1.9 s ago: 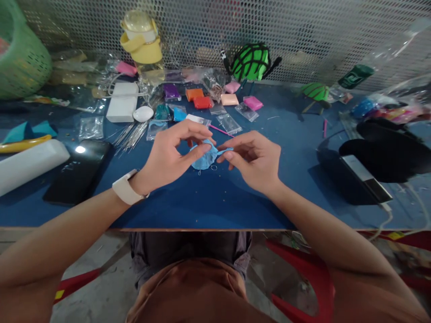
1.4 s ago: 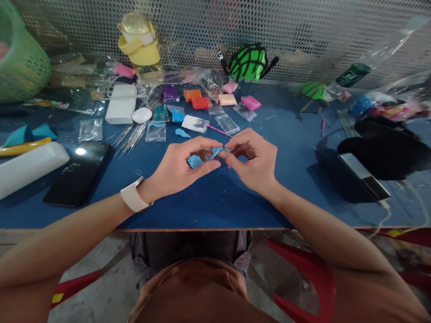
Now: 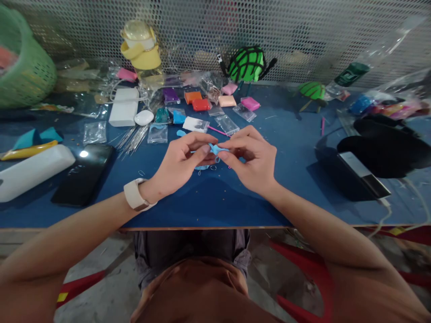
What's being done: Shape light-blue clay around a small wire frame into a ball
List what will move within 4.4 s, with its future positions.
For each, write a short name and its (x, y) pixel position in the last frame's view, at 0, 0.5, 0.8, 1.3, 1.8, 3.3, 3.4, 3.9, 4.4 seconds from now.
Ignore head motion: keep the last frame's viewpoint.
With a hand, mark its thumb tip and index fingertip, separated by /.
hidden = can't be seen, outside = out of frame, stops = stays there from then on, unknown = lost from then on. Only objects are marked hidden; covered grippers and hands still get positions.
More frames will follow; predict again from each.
small piece of light-blue clay: (215, 149) (215, 152) (212, 156) (227, 139) (225, 152) hidden hidden hidden hidden
left hand: (217, 144)/(217, 143) (224, 149)/(214, 150) (219, 144)/(215, 149) (162, 93)/(162, 115) (187, 127)/(190, 138) (185, 156)/(192, 146) (185, 157)/(193, 147) (205, 156)/(199, 148) (211, 162)/(201, 146)
right hand: (215, 153)/(216, 149) (215, 152)/(215, 150) (215, 154)/(210, 153) (225, 144)/(222, 144) (212, 155)/(220, 156) (206, 164)/(210, 163) (204, 162)/(207, 163) (210, 159)/(207, 161) (212, 164)/(210, 163)

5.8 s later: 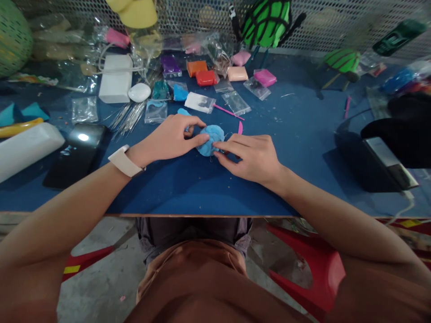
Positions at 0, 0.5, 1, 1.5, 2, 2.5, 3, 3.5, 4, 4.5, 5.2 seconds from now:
pink plastic sculpting knife: (240, 130) (240, 130) (240, 130) (238, 139) (241, 128) (239, 129) (213, 133) (207, 140) (209, 144) (209, 146) (213, 141)
left hand: (213, 137)/(205, 135) (208, 143)/(207, 134) (204, 144)/(206, 135) (215, 142)/(204, 137) (208, 130)/(199, 135) (210, 131)/(196, 134) (199, 153)/(195, 131) (202, 152)/(195, 134) stops
right hand: (217, 148)/(211, 145) (216, 149)/(208, 141) (216, 149)/(206, 142) (235, 131)/(242, 126) (244, 128)/(242, 130) (240, 129)/(243, 131) (214, 127)/(226, 133) (204, 137)/(221, 140) (204, 144)/(220, 146) (206, 145)/(221, 152) (209, 138)/(224, 149)

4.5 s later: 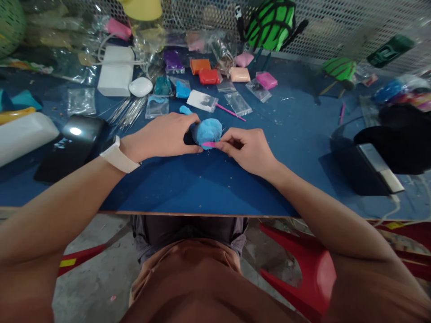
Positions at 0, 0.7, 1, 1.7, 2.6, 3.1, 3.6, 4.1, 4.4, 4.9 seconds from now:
pink plastic sculpting knife: (211, 144) (215, 140) (213, 143) (216, 144) (224, 133) (220, 140) (216, 141) (214, 139) (214, 139) (216, 135)
left hand: (203, 150)/(196, 132) (203, 151)/(196, 132) (203, 151)/(197, 131) (197, 147)/(198, 130) (195, 143)/(191, 133) (195, 144)/(191, 132) (195, 144)/(190, 134) (194, 141)/(190, 132) (189, 131)/(189, 128) (192, 131)/(192, 127)
right hand: (209, 144)/(222, 151) (211, 137)/(225, 148) (210, 142)/(223, 151) (216, 140)/(225, 147) (223, 136)/(228, 146) (225, 138)/(229, 146) (218, 139)/(226, 149) (215, 138)/(224, 149) (214, 135)/(225, 149) (214, 131)/(234, 147)

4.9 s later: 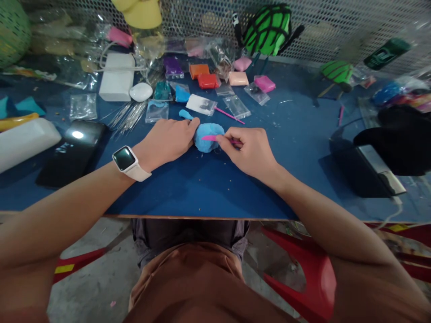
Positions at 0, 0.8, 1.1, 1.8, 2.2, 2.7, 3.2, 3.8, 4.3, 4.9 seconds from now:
pink plastic sculpting knife: (214, 138) (215, 144) (213, 150) (214, 143) (218, 145) (216, 142) (217, 141) (217, 144) (215, 141) (217, 136)
right hand: (212, 134)/(233, 149) (216, 141)/(232, 155) (215, 146)/(228, 158) (216, 141)/(220, 150) (223, 142)/(224, 148) (216, 141)/(221, 147) (217, 140)/(220, 147) (218, 142)/(225, 151) (213, 139)/(221, 151) (217, 134)/(224, 147)

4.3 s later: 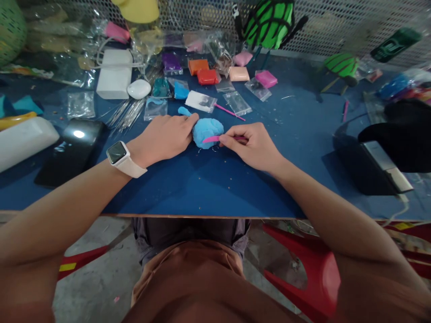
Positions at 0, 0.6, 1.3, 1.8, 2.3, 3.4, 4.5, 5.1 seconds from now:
light-blue clay ball on wire frame: (208, 133) (208, 130) (208, 130) (207, 128) (207, 128) (210, 130) (212, 110) (212, 110)
pink plastic sculpting knife: (215, 139) (217, 134) (218, 133) (221, 128) (219, 129) (225, 122) (224, 123) (219, 128)
left hand: (191, 129)/(192, 124) (192, 128)/(188, 130) (192, 128)/(188, 127) (189, 127)/(187, 128) (190, 127)/(188, 128) (191, 127)/(190, 126) (188, 112)/(190, 103) (188, 113)/(194, 103)
right hand: (213, 137)/(222, 149) (216, 132)/(224, 145) (218, 130)/(224, 145) (220, 125)/(225, 141) (219, 127)/(226, 142) (225, 118)/(237, 141) (229, 118)/(241, 155) (221, 122)/(239, 156)

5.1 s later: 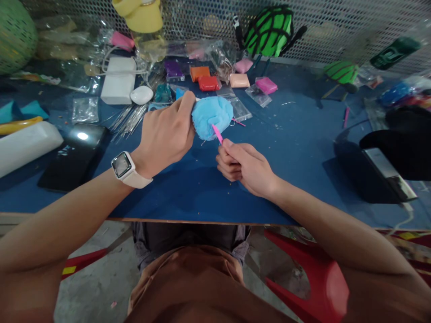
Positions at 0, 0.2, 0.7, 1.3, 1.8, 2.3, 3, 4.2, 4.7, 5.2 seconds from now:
light-blue clay ball on wire frame: (212, 117) (211, 116) (210, 117) (210, 117) (209, 118) (209, 122) (208, 125) (210, 127) (209, 132) (210, 134)
pink plastic sculpting knife: (218, 135) (219, 138) (223, 132) (230, 127) (225, 133) (224, 132) (222, 135) (228, 121) (221, 133) (220, 141)
left hand: (188, 119)/(195, 110) (184, 118)/(190, 108) (186, 118)/(192, 107) (189, 118)/(194, 114) (192, 118)/(194, 114) (190, 120)/(195, 120) (190, 122)/(196, 121) (194, 130)/(199, 124) (194, 133)/(204, 120) (196, 135)/(204, 122)
right hand: (220, 130)/(239, 162) (227, 134)/(243, 166) (228, 131)/(246, 162) (236, 127)/(249, 159) (229, 129)/(249, 160) (228, 129)/(248, 159) (225, 133)/(245, 160) (235, 121)/(238, 143) (224, 132)/(230, 149) (222, 137)/(230, 153)

